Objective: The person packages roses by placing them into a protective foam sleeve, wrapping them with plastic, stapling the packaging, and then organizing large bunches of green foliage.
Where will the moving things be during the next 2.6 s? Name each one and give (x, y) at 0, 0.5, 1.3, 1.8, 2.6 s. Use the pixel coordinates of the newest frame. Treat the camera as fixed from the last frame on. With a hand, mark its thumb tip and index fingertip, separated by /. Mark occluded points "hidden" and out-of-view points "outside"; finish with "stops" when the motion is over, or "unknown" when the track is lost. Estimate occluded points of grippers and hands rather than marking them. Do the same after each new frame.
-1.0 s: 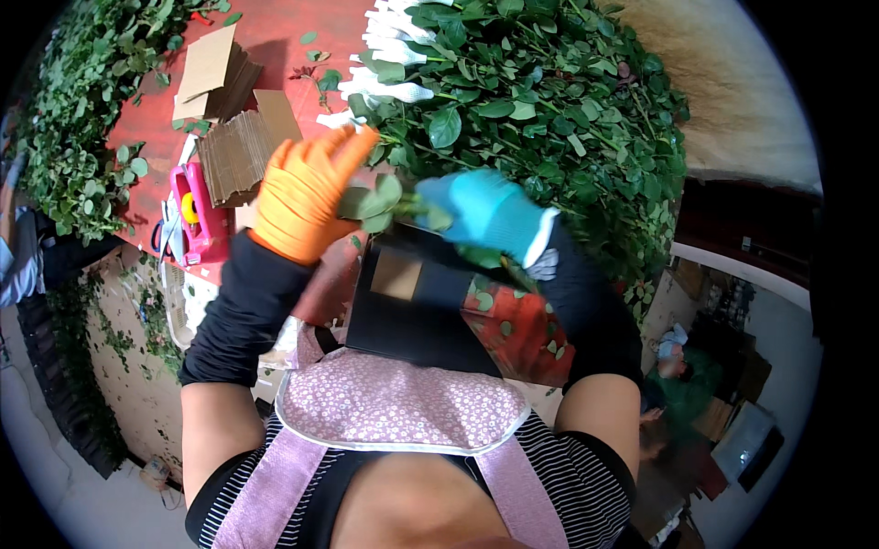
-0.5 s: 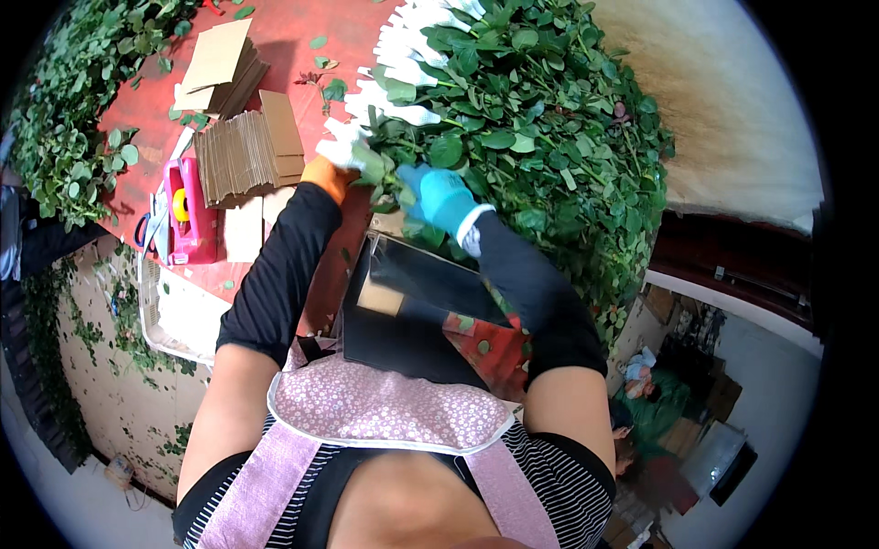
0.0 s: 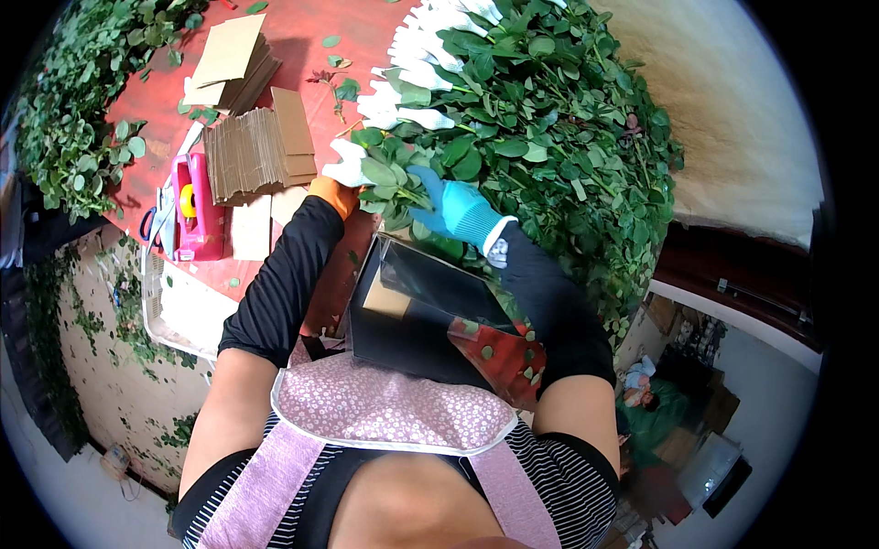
bunch of leafy roses with white foam sleeves: (401, 184) (409, 179) (507, 191) (707, 436) (485, 327)
left hand: (350, 165)/(358, 157) (367, 172)/(372, 157) (348, 189)/(372, 152) (338, 240)/(365, 219) (406, 253)/(428, 245)
right hand: (423, 214)/(420, 171) (426, 209)/(430, 181) (531, 243)/(538, 202) (692, 413)/(707, 408) (475, 352)/(481, 312)

